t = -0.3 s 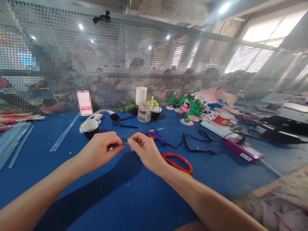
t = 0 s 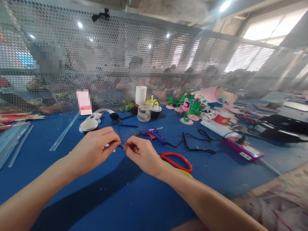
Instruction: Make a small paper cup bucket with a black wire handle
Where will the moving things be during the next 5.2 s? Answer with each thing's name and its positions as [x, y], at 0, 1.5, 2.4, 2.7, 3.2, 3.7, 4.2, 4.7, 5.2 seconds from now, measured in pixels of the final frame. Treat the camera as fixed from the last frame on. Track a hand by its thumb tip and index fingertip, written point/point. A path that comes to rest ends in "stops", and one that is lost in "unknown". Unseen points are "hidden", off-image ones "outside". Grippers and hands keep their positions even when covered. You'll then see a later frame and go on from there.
thin metal wire partly wrapped in black yarn: [121, 146] [123, 146] [123, 147] [121, 146] [124, 146] [123, 141] [118, 151] [125, 140] [120, 146]
right hand: [126, 148]/[126, 152] [127, 146]/[128, 150] [127, 150]/[126, 154] [124, 146]/[126, 151] [127, 147]/[128, 152] [127, 140]/[129, 145] [123, 152]/[124, 157] [129, 140]/[129, 144] [125, 148]/[125, 152]

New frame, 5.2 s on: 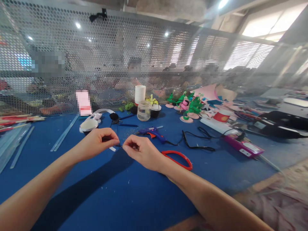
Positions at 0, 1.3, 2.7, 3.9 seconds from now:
thin metal wire partly wrapped in black yarn: [120, 145] [125, 145] [124, 137] [124, 136]
left hand: [120, 141]/[117, 144] [123, 146]/[123, 150] [124, 142]/[121, 147] [127, 139]/[125, 141]
right hand: [125, 147]/[125, 151] [128, 145]/[127, 148] [128, 140]/[128, 141] [126, 141]/[128, 141]

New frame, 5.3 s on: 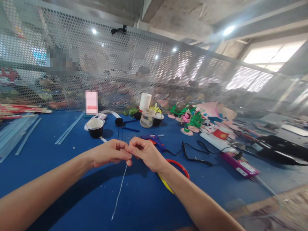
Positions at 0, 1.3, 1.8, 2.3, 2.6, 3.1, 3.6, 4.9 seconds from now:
thin metal wire partly wrapped in black yarn: [122, 182] [116, 170] [115, 172] [118, 172] [123, 168] [125, 169] [123, 172] [120, 174]
left hand: [132, 157]/[130, 157] [129, 152]/[126, 154] [129, 152]/[126, 155] [131, 153]/[126, 154] [132, 153]/[125, 156] [133, 151]/[128, 153] [129, 156]/[123, 157] [128, 157]/[121, 159]
right hand: [127, 148]/[132, 153] [126, 147]/[130, 150] [127, 147]/[130, 151] [126, 149]/[131, 151] [125, 148]/[133, 152] [130, 143]/[133, 146] [125, 148]/[129, 153] [123, 147]/[125, 152]

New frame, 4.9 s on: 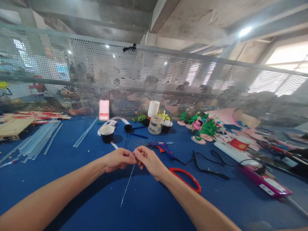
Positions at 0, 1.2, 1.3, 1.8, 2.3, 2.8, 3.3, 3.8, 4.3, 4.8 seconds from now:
thin metal wire partly wrapped in black yarn: [130, 176] [133, 174] [133, 173] [132, 169] [131, 173] [127, 169] [127, 169] [126, 169] stops
left hand: [138, 161]/[131, 162] [139, 156]/[135, 160] [139, 156]/[134, 160] [138, 155]/[134, 160] [138, 156]/[132, 160] [133, 154]/[128, 159] [138, 157]/[133, 160] [133, 158]/[131, 159] stops

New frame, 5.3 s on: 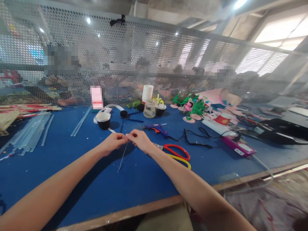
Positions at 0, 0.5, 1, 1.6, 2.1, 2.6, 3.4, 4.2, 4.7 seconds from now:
black yarn ball: [124, 114] [124, 114] [124, 114] [124, 114] [124, 114] [124, 114] [124, 114] [124, 114] [127, 127]

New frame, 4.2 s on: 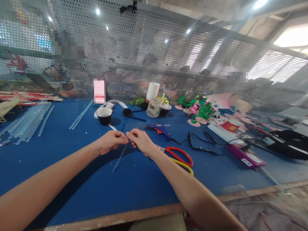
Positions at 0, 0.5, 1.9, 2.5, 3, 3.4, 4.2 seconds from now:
thin metal wire partly wrapped in black yarn: [123, 153] [124, 155] [117, 152] [113, 157] [116, 149] [120, 139] [120, 142]
black yarn ball: [127, 112] [129, 124] [122, 114] [115, 115] [121, 110] [127, 105] [127, 105]
left hand: [130, 141]/[124, 141] [131, 140]/[125, 141] [125, 139]/[119, 140] [123, 145]/[120, 144] [123, 135]/[118, 137] [123, 127]/[118, 130] [123, 130]/[119, 132]
right hand: [125, 132]/[130, 138] [126, 130]/[128, 136] [125, 126]/[127, 116] [115, 119]/[114, 109] unknown

